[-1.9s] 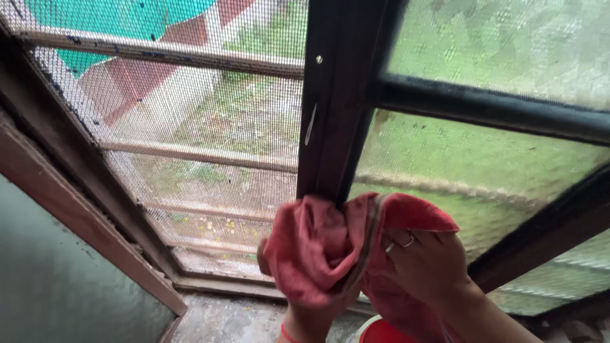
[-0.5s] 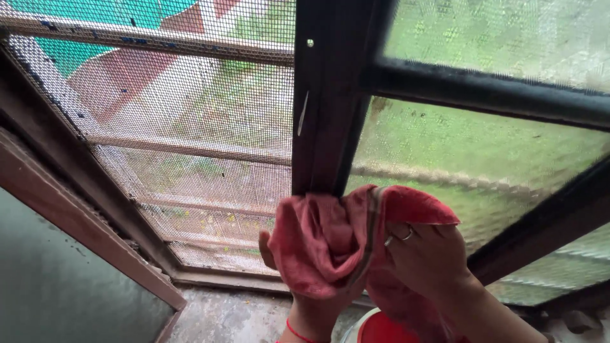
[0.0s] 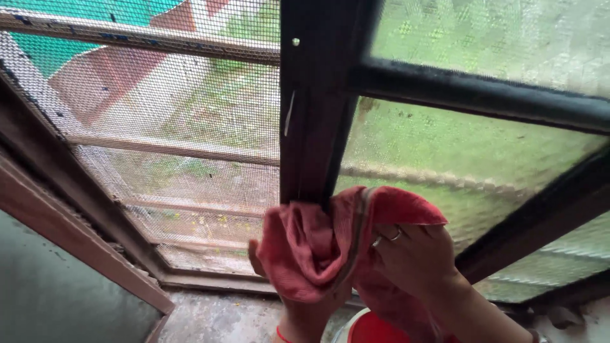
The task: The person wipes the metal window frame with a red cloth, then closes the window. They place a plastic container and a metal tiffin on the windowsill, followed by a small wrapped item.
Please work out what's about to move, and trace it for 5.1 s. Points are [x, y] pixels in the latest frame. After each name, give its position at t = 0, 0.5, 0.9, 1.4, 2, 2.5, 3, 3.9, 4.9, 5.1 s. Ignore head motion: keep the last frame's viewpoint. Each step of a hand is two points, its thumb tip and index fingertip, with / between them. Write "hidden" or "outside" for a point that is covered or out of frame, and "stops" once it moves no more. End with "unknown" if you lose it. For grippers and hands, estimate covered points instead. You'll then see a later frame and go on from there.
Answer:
left hand: [362, 250]/[336, 211] [361, 239]/[336, 209] [293, 247]/[320, 225] [299, 229]/[318, 218] [357, 244]/[342, 220] [357, 256]/[336, 227] [360, 245]/[337, 223] [371, 234]/[348, 203] [371, 225]/[343, 185] [366, 243]/[340, 205]
right hand: [367, 242]/[368, 225] [368, 245]/[371, 229] [370, 250]/[375, 233] [370, 249]/[371, 230] [369, 244]/[368, 227] [370, 250]/[374, 236] [373, 251]/[377, 235] [376, 248]/[370, 229] [376, 249]/[374, 231] [375, 252]/[375, 233]

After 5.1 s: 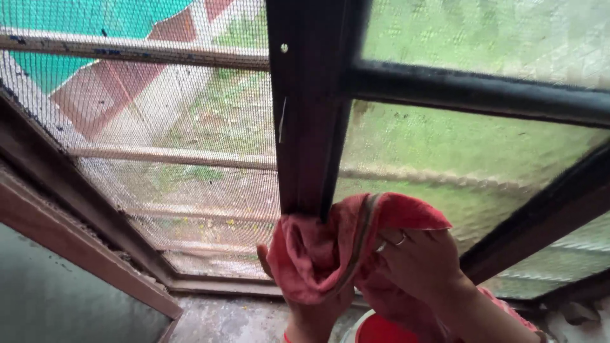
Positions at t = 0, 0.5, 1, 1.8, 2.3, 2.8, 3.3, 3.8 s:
red cloth: [343, 252] [346, 253] [344, 251] [339, 241] [339, 236] [339, 229] [341, 231] [336, 229]
left hand: [364, 245]/[337, 208] [367, 245]/[339, 206] [367, 245]/[341, 205] [366, 228]/[342, 188] [365, 226]/[343, 184] [368, 224]/[347, 189] [343, 214]/[333, 194] [365, 232]/[334, 189]
right hand: [376, 253]/[376, 234] [373, 258]/[372, 233] [372, 252]/[373, 229] [373, 252]/[373, 231] [366, 253]/[370, 228] [363, 251]/[374, 234] [366, 253]/[372, 224] [366, 256]/[372, 233]

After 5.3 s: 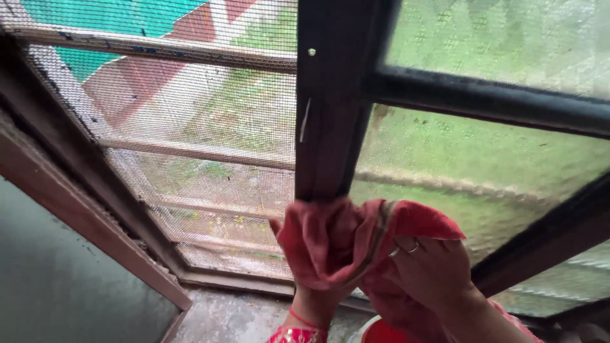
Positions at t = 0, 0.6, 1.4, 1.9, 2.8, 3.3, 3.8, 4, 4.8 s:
red cloth: [356, 248] [355, 242] [355, 251] [352, 232] [359, 249] [359, 252] [350, 226] [356, 253] [356, 253]
right hand: [375, 260]/[385, 231] [378, 253]/[385, 226] [374, 262]/[384, 227] [377, 259]/[386, 228] [375, 265]/[383, 235] [378, 263]/[383, 234] [376, 259]/[384, 233] [376, 266]/[384, 240] [377, 269]/[389, 246]

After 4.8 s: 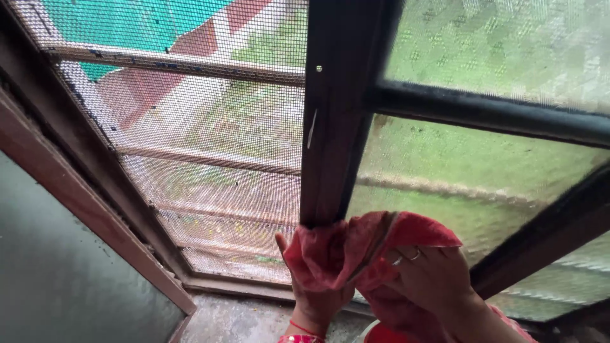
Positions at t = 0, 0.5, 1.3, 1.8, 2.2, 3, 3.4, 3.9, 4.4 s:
red cloth: [359, 254] [354, 237] [358, 253] [360, 213] [370, 252] [431, 198] [454, 194] [444, 240] [413, 267]
left hand: [373, 255]/[349, 225] [388, 223]/[354, 197] [370, 237]/[338, 214] [380, 206]/[333, 169] [328, 245]/[331, 221] [482, 215]/[429, 151] [500, 218]/[449, 146] [478, 263]/[447, 191] [437, 275]/[416, 233]
right hand: [379, 271]/[391, 248] [382, 267]/[393, 248] [386, 272]/[390, 254] [388, 254]/[409, 236] [397, 268]/[408, 256] [421, 237]/[473, 195] [430, 231]/[481, 188] [451, 257]/[469, 231] [428, 294]/[433, 279]

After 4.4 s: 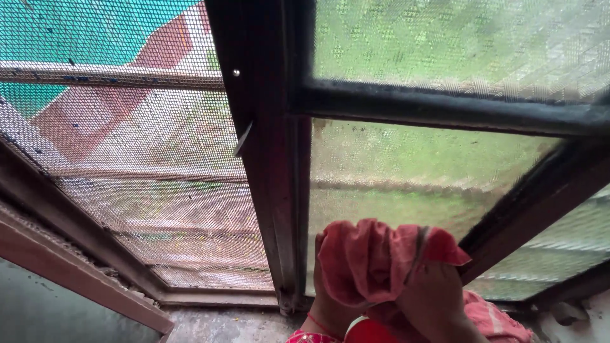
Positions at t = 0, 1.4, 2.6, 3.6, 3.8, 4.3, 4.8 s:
red cloth: [383, 263] [345, 282] [420, 220] [378, 273] [372, 277] [351, 285] [340, 289]
left hand: [401, 272]/[378, 231] [350, 288]/[330, 259] [442, 250]/[415, 181] [377, 281]/[372, 248] [377, 289]/[369, 255] [372, 295]/[348, 261] [348, 288]/[340, 267]
right hand: [403, 287]/[407, 272] [375, 293]/[370, 285] [420, 246]/[440, 205] [395, 287]/[396, 271] [393, 288]/[392, 274] [385, 290]/[378, 272] [374, 300]/[372, 290]

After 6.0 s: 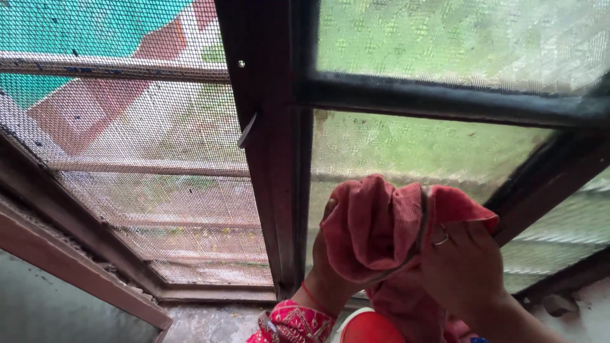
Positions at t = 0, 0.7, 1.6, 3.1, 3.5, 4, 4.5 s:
red cloth: [394, 231] [381, 263] [368, 270] [376, 252] [371, 259] [366, 266] [356, 272]
left hand: [408, 251]/[387, 201] [339, 229]/[368, 226] [363, 279]/[355, 246] [375, 251]/[366, 217] [367, 256]/[360, 228] [361, 262]/[353, 233] [349, 265]/[342, 235]
right hand: [404, 260]/[422, 224] [397, 282]/[401, 269] [392, 291]/[396, 270] [381, 264]/[390, 245] [380, 273]/[384, 256] [378, 278]/[382, 266] [378, 285]/[377, 268]

